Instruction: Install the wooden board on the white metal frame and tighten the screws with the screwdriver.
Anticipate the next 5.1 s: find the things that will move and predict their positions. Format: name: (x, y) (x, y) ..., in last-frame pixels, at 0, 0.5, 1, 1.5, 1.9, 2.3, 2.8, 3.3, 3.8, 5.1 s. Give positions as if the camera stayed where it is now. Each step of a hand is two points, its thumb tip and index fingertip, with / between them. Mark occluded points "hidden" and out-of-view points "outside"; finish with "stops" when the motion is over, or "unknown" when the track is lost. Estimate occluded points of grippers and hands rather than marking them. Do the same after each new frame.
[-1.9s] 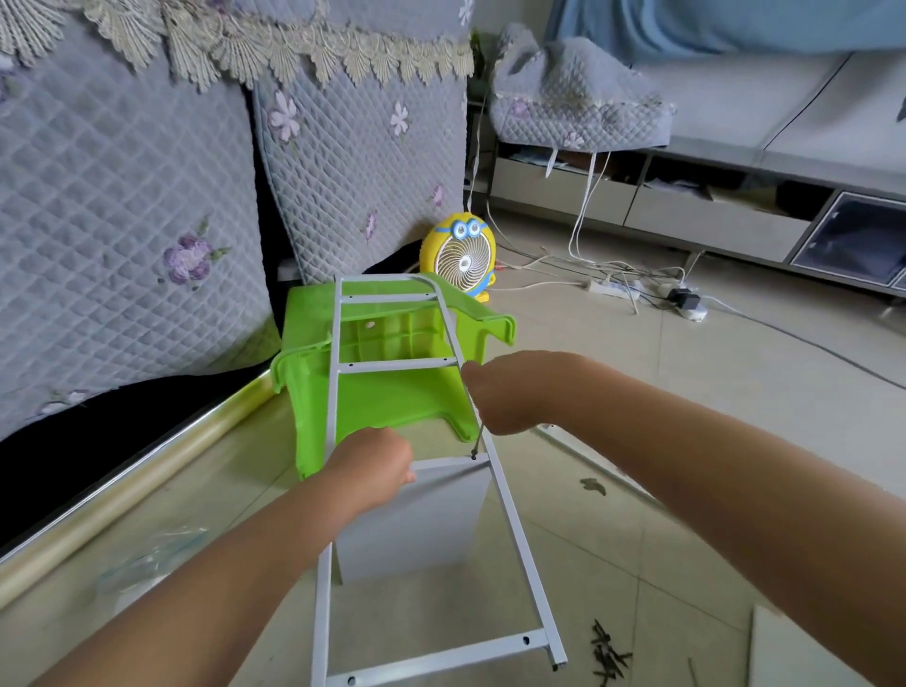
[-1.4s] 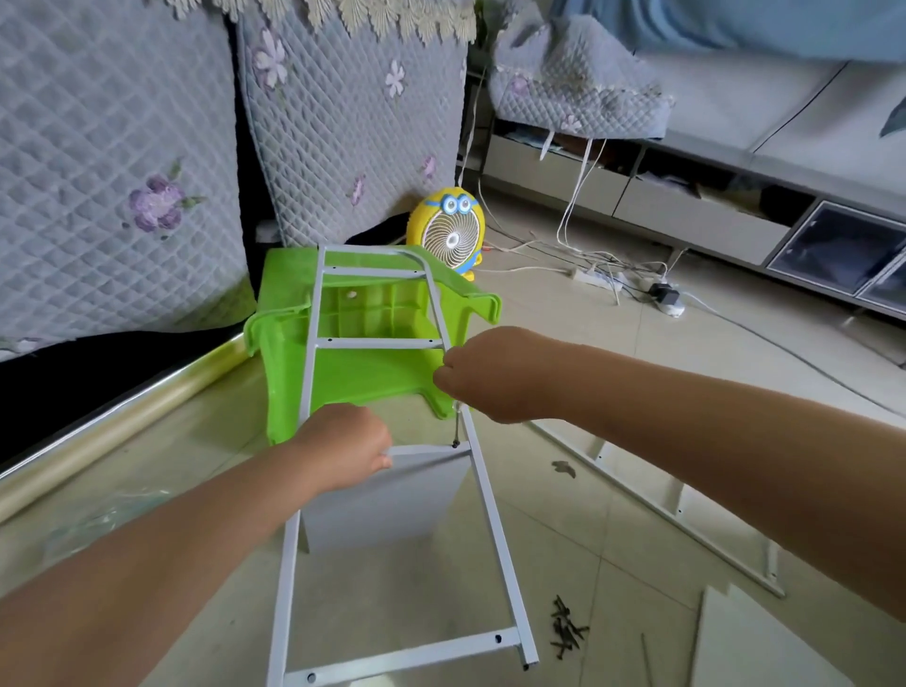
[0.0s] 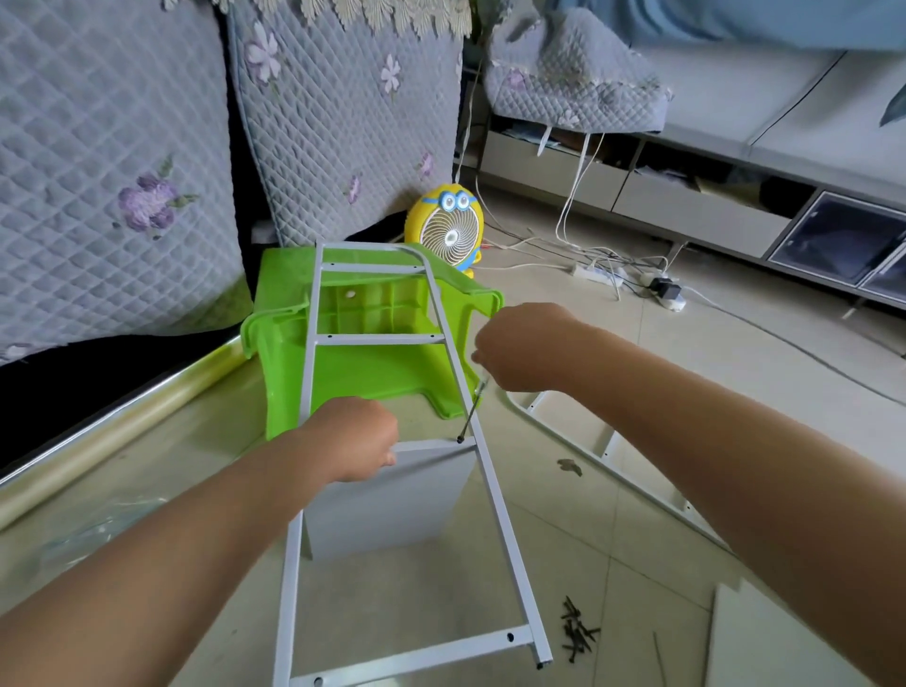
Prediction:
white wooden board: (389, 500) (390, 503) (389, 502) (389, 502) (385, 502) (388, 504) (387, 501) (396, 499) (395, 501) (369, 484)
clear-handled screwdriver: (476, 401) (476, 410) (468, 416) (468, 423) (474, 418) (473, 432) (470, 419) (482, 424) (481, 417) hidden
left hand: (393, 446)/(365, 449) (395, 447)/(368, 442) (395, 445)/(367, 442) (395, 445)/(367, 443) (394, 445)/(367, 442) (393, 444)/(369, 440) (393, 446)/(366, 442) (390, 435)/(375, 438) (395, 438)/(381, 434) (459, 460)/(454, 472)
right hand: (474, 344)/(485, 348) (483, 360)/(475, 348) (450, 377)/(453, 368) (471, 380)/(457, 357) (486, 373)/(479, 377) (462, 384)/(487, 396) (478, 366)/(468, 366) (496, 380)/(500, 390) (475, 388)/(502, 400) (648, 635)/(645, 628)

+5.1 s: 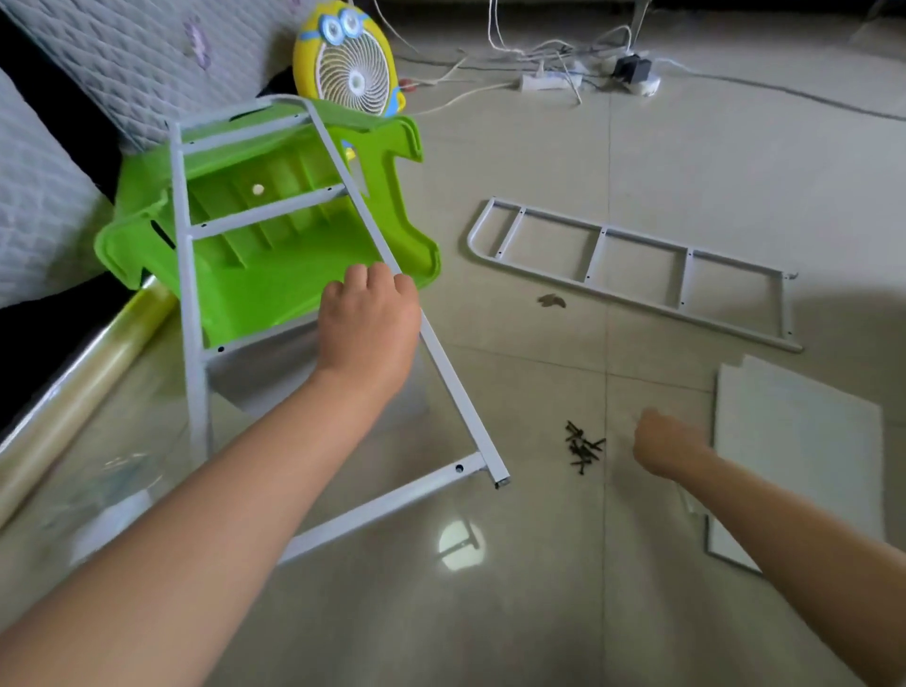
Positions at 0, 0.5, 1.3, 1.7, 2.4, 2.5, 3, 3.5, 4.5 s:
white metal ladder frame: (300, 309) (307, 309) (302, 311) (308, 311) (301, 314) (296, 313) (309, 317) (296, 305) (269, 311)
white wooden board: (290, 378) (290, 378) (290, 378) (290, 378) (290, 378) (290, 378) (290, 378) (290, 378) (279, 400)
clear-handled screwdriver: hidden (625, 471) (625, 493) stops
black screw: hidden hidden hidden hidden (584, 445) (583, 433) (341, 248) (256, 317) (221, 347)
left hand: (380, 320)/(387, 336) (396, 308)/(403, 319) (384, 308)/(390, 316) (371, 327)/(386, 319) (373, 287)/(388, 273) (376, 288)/(387, 281) (268, 346)/(248, 306) (213, 351)/(224, 349) (204, 356)/(205, 347)
right hand: (648, 432)/(646, 428) (628, 483)/(636, 489) (685, 479)/(682, 474) (582, 446)/(581, 436) (584, 439)/(585, 442) (578, 431)/(582, 439) (346, 263)/(351, 262) (272, 302)/(254, 297) (240, 336)/(240, 343)

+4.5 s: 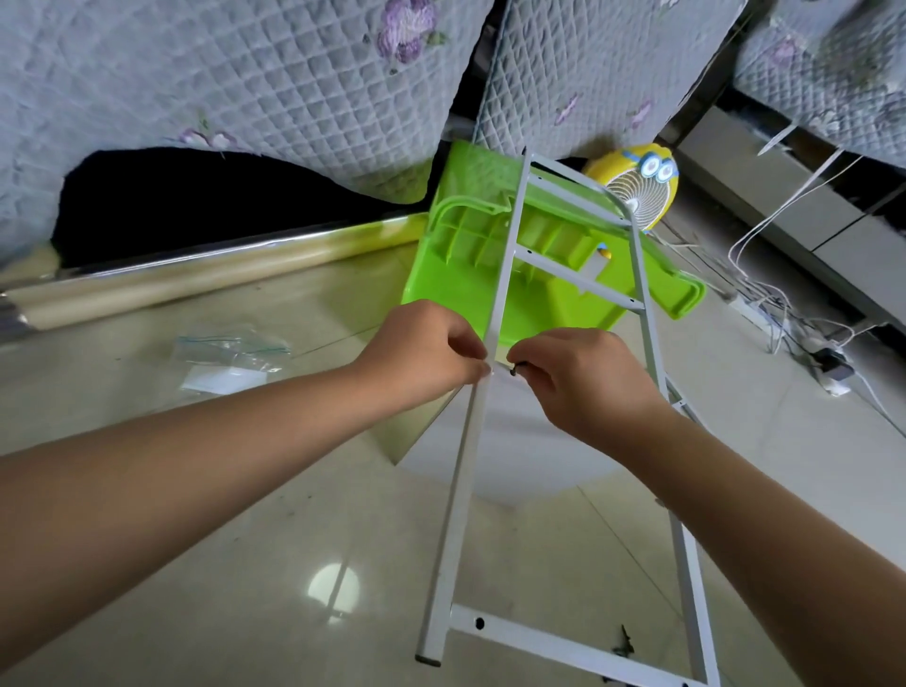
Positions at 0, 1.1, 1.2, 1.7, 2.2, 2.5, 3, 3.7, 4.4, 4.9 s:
white metal ladder frame: (573, 375) (566, 377) (568, 379) (572, 375) (575, 378) (574, 382) (573, 388) (577, 394) (591, 393) (579, 386)
white wooden board: (517, 446) (512, 449) (513, 450) (517, 447) (520, 446) (517, 448) (537, 448) stops
clear-handled screwdriver: outside outside outside outside outside outside outside outside (793, 512) (676, 341)
left hand: (491, 362)/(489, 351) (473, 381)/(488, 367) (475, 385)/(490, 367) (496, 376)/(488, 373) (484, 381)/(491, 371) (482, 383)/(493, 366) (477, 370)/(475, 322) (669, 474)/(640, 454) (684, 422)/(662, 372) (491, 385)/(500, 355)
right hand: (529, 370)/(520, 373) (503, 354)/(526, 378) (505, 351)/(531, 379) (512, 369)/(517, 361) (524, 359)/(521, 362) (504, 356)/(525, 389) (590, 372)/(593, 410) outside (774, 524)/(765, 520) (643, 320)/(665, 333)

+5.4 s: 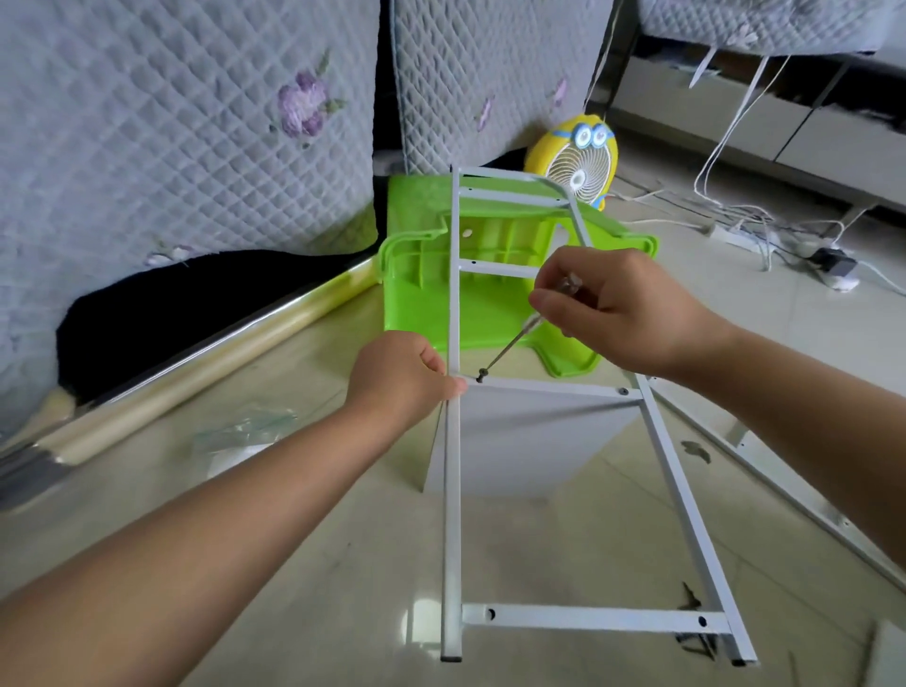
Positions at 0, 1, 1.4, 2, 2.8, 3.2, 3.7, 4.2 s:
clear-handled screwdriver: (528, 327) (534, 317) (518, 313) (498, 324) (507, 323) (504, 324) (500, 326) (511, 324)
left hand: (465, 378)/(441, 378) (454, 389)/(446, 389) (454, 391)/(445, 388) (455, 391)/(447, 388) (454, 388)/(449, 386) (455, 393)/(447, 393) (455, 388)/(447, 387) (453, 381)/(446, 360)
right hand: (523, 294)/(535, 307) (535, 290)/(549, 305) (500, 275)/(530, 290) (481, 300)/(501, 281) (503, 303)/(513, 287) (494, 260)/(527, 271) (505, 295)/(492, 285) (508, 281)/(552, 317)

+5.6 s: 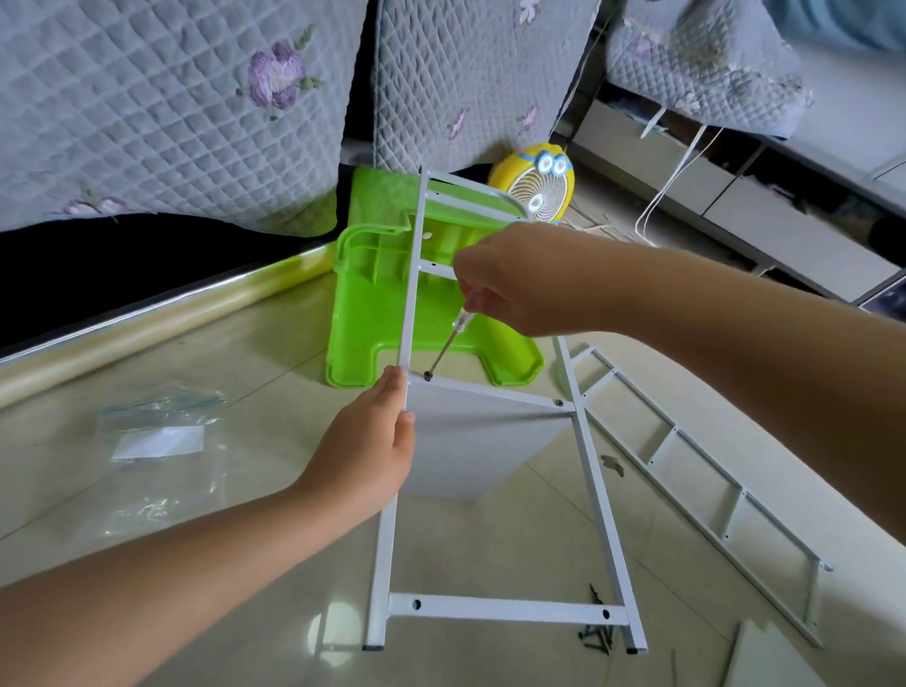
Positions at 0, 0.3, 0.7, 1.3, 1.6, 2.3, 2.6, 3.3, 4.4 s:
clear-handled screwdriver: (457, 329) (461, 361) (444, 321) (459, 345) (442, 338) (444, 343) (461, 349) (420, 375) (653, 580)
black screw: (428, 375) (429, 377) (429, 378) (430, 383) (428, 375) (428, 376) (429, 379) (429, 375) (405, 370)
left hand: (406, 395)/(406, 350) (405, 396)/(407, 358) (407, 400)/(409, 369) (409, 403)/(409, 360) (407, 391)/(402, 343) (408, 397)/(405, 348) (410, 399)/(408, 355) (408, 404)/(406, 368) (614, 440)/(575, 414)
right hand: (454, 295)/(464, 283) (465, 267)/(499, 289) (469, 297)/(461, 290) (516, 285)/(518, 295) (482, 307)/(481, 303) (449, 292)/(491, 294) (462, 295)/(495, 301) (437, 340)/(457, 314) (649, 576)/(639, 581)

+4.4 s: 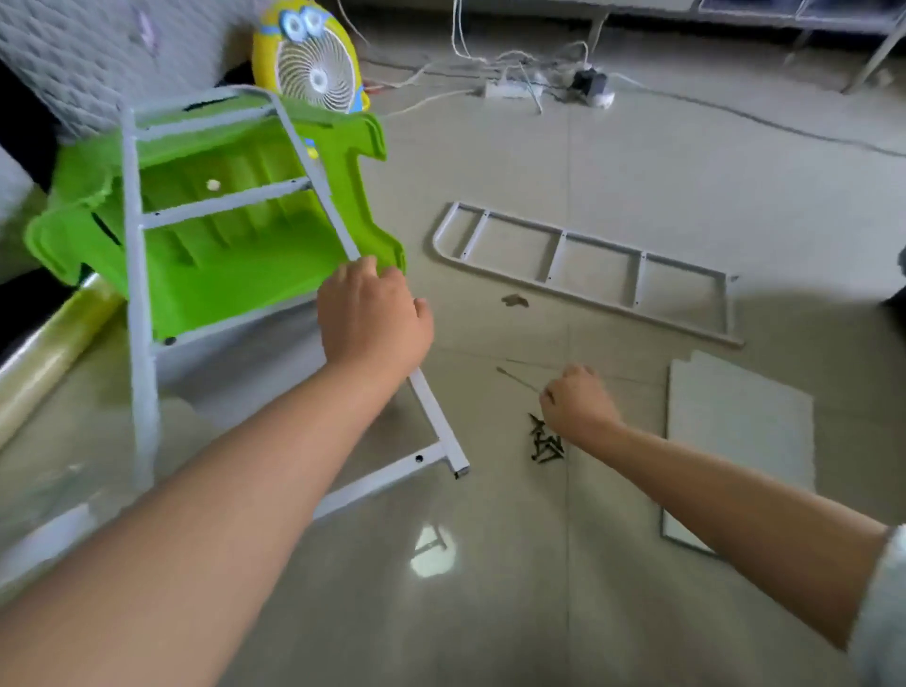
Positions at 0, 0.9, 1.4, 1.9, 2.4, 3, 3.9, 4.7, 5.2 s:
white metal ladder frame: (258, 302) (252, 306) (246, 313) (227, 305) (226, 345) (265, 297) (304, 325) (302, 338) (302, 338)
white wooden board: (255, 371) (255, 371) (255, 371) (382, 340) (377, 302) (358, 352) (347, 384) (243, 406) (243, 406)
clear-handled screwdriver: (535, 388) (579, 457) (585, 463) (591, 470) (598, 477) stops
left hand: (417, 289)/(384, 285) (400, 321)/(383, 308) (386, 307)/(332, 252) (301, 304)/(300, 287) (202, 386)/(161, 353) (261, 347)/(274, 357) (248, 408)/(285, 407) (598, 303)/(592, 298) (589, 407)/(578, 392)
right hand: (549, 383)/(549, 392) (580, 455)/(584, 456) (548, 441)/(547, 438) (498, 365)/(501, 337) (482, 272)/(506, 236) (408, 291)/(426, 286) (362, 378)/(371, 355) (703, 329)/(699, 333) (694, 344)/(688, 334)

